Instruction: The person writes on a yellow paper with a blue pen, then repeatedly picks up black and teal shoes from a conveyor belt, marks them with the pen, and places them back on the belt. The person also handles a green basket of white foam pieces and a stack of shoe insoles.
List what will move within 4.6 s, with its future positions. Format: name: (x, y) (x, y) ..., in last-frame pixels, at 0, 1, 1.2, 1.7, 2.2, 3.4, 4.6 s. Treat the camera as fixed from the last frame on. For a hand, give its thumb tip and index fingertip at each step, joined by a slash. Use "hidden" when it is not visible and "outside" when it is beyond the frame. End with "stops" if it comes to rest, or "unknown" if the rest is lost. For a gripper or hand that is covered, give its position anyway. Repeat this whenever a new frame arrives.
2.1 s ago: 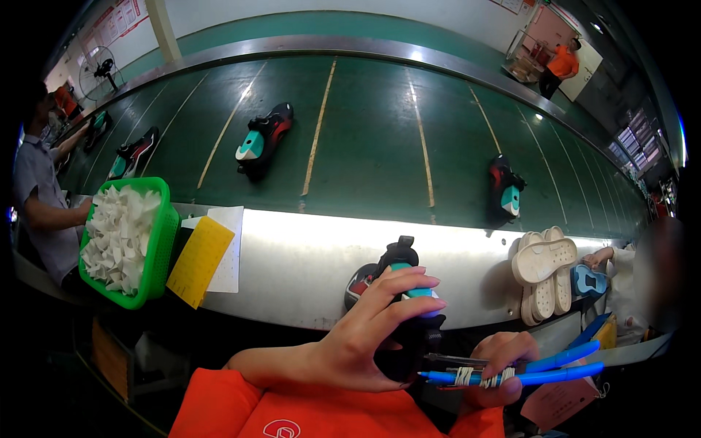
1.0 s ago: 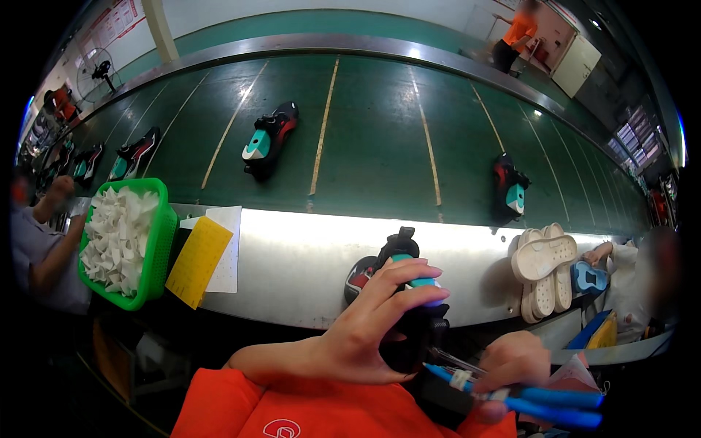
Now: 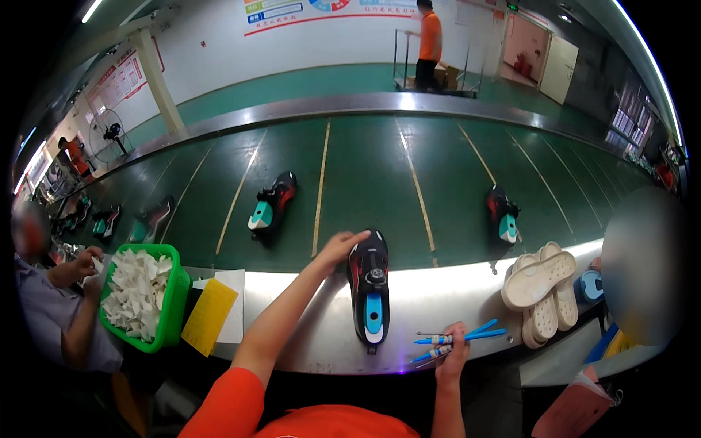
bundle of blue pens: (451, 342) (453, 335) (448, 338) (456, 381) (450, 385) (429, 375) (415, 378)
black and teal shoe: (369, 287) (382, 350) (380, 337) (385, 322) (418, 298) (494, 216) (494, 216)
black and teal shoe: (273, 205) (273, 205) (273, 205) (273, 205) (273, 205) (296, 212) (301, 210)
left hand: (366, 237)/(357, 240) (407, 354)/(404, 320) (405, 333)/(399, 297) (389, 282)/(378, 260) (428, 344)/(411, 288) (293, 238)/(280, 218) (304, 231)/(280, 212)
right hand: (458, 328)/(450, 336) (455, 325)/(447, 332) (458, 327)/(448, 334) (468, 367)/(456, 373) (445, 374)/(437, 377) (438, 356)/(429, 367) (424, 363)/(414, 371)

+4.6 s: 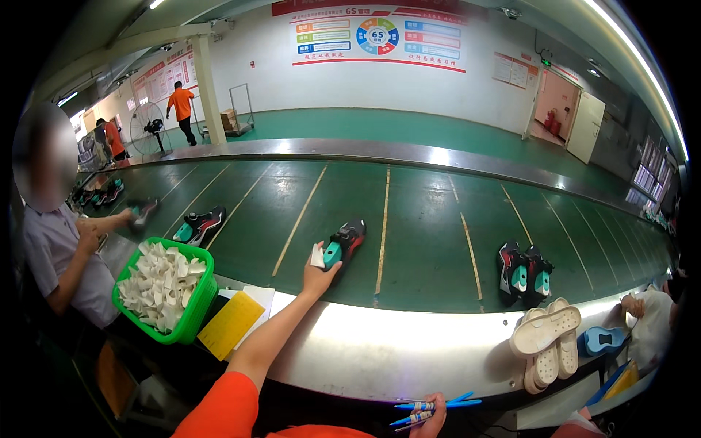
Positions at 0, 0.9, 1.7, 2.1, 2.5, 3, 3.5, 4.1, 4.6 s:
bundle of blue pens: (429, 408) (425, 408) (420, 405) (424, 410) (422, 409) (420, 402) (420, 401) (422, 407) (444, 404)
black and teal shoe: (343, 245) (350, 252) (353, 247) (350, 250) (343, 316) (349, 330) (349, 332) (353, 336) (360, 350)
left hand: (343, 265)/(322, 243) (337, 266)/(343, 234) (355, 276)/(317, 238) (350, 276)/(334, 264) (333, 355)/(322, 341) (347, 387)/(332, 327) (359, 381)/(350, 327) (347, 285)/(341, 276) (386, 330)/(389, 303)
right hand: (439, 396)/(429, 402) (432, 394)/(419, 398) (429, 392)/(418, 398) (433, 397)/(422, 403) (432, 396)/(421, 403) (432, 388)/(423, 395) (433, 386)/(424, 394) (432, 392)/(422, 400) (463, 391)/(449, 397)

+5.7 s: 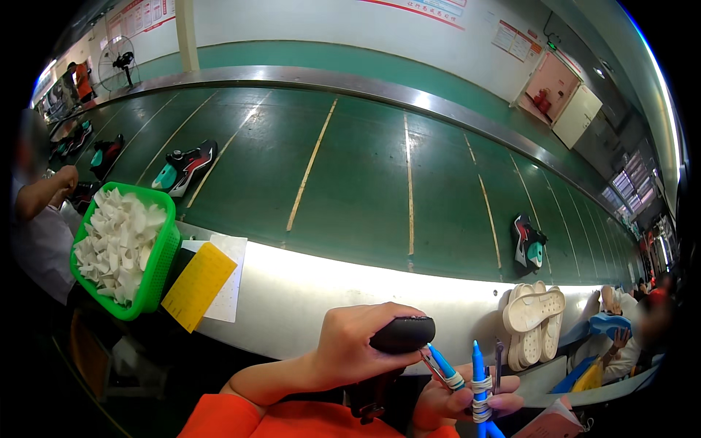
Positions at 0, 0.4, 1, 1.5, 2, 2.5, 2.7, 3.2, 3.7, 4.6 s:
bundle of blue pens: (471, 389) (471, 388) (501, 381) (515, 381) (474, 369) (466, 375) (471, 383) (480, 412) (472, 406) (505, 389)
black and teal shoe: (389, 356) (391, 357) (408, 363) (410, 364) (355, 318) (345, 331) (346, 331) (374, 349) stops
left hand: (420, 350)/(419, 316) (421, 351)/(421, 317) (433, 356)/(436, 324) (437, 356)/(434, 327) (376, 266)/(356, 252) (352, 402)/(368, 411) (350, 393)/(362, 409) (393, 395)/(411, 340) (394, 393)/(412, 339) (386, 395)/(407, 358)
right hand: (474, 390)/(488, 390) (481, 392)/(486, 383) (480, 375)/(497, 374) (522, 356)/(526, 372) (498, 360)/(470, 359) (490, 358)/(462, 371) (495, 365)/(469, 379) (502, 417)/(470, 408) (490, 412)/(462, 401) (535, 382)/(505, 382)

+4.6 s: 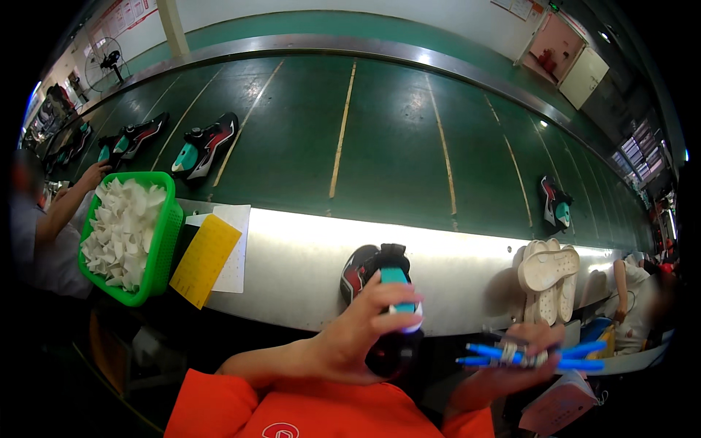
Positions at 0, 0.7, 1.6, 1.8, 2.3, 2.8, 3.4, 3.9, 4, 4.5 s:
bundle of blue pens: (524, 355) (463, 329) (475, 333) (472, 335) (467, 337) (461, 325) (466, 324) (453, 327) (453, 327) (443, 335)
black and teal shoe: (383, 307) (371, 266) (419, 341) (413, 316) (380, 277) (406, 256) (470, 171) stops
black and teal shoe: (205, 147) (205, 147) (205, 147) (205, 147) (205, 147) (205, 147) (205, 147) (235, 142) (235, 142) (336, 231)
left hand: (398, 362)/(417, 321) (384, 211)/(367, 203) (455, 335)/(459, 305) (450, 299)/(450, 265) (387, 240)/(363, 201) (419, 323)/(422, 273) (329, 188)/(286, 153) (235, 173)/(213, 157) (239, 172)/(216, 157) (310, 274)/(286, 229)
right hand: (556, 348)/(524, 347) (476, 313)/(461, 323) (488, 322)/(472, 329) (486, 322)/(471, 330) (480, 323)/(467, 332) (471, 313)/(458, 318) (475, 317)/(462, 321) (464, 312)/(451, 315) (464, 314)/(451, 316) (458, 319)/(447, 328)

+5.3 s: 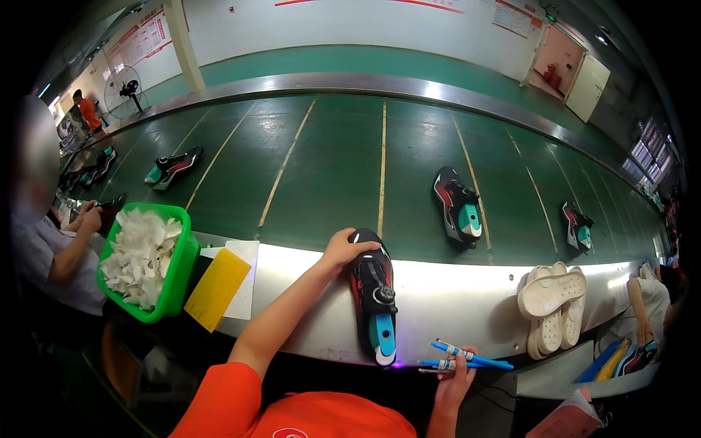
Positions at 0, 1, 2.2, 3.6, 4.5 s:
bundle of blue pens: (460, 360) (474, 378) (470, 375) (495, 354) (488, 380)
black and teal shoe: (372, 293) (396, 341) (389, 330) (370, 303) (374, 327)
left hand: (377, 242)/(368, 238) (426, 337)/(434, 301) (428, 342)/(439, 302) (403, 263)/(392, 241) (368, 383)/(384, 387)
right hand: (465, 354)/(465, 349) (486, 390)/(472, 372) (441, 387)/(487, 391) (521, 350)/(497, 347) (518, 366)/(480, 374)

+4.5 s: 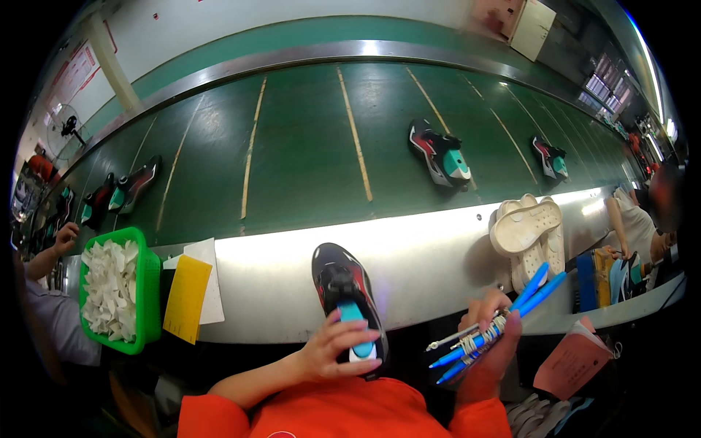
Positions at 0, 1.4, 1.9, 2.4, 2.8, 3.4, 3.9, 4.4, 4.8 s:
bundle of blue pens: (491, 332) (465, 351) (466, 352) (465, 355) (470, 377) (450, 287) (441, 288) (438, 290) (434, 290)
black and teal shoe: (347, 301) (348, 308) (347, 307) (347, 307) (344, 304) (336, 298) (352, 183) (359, 160) (359, 160)
left hand: (363, 359)/(380, 362) (373, 359)/(361, 294) (374, 359)/(360, 293) (372, 358)/(360, 293) (372, 355)/(357, 289) (347, 367)/(365, 375) (371, 232)/(370, 195) (407, 396)/(420, 402) (427, 401)/(442, 415)
right hand: (521, 312)/(480, 327) (473, 358)/(442, 349) (473, 364)/(445, 349) (462, 367)/(438, 355) (430, 407)/(419, 373) (460, 269)/(449, 281) (447, 273)/(437, 283) (438, 276)/(430, 285) (436, 276)/(427, 285)

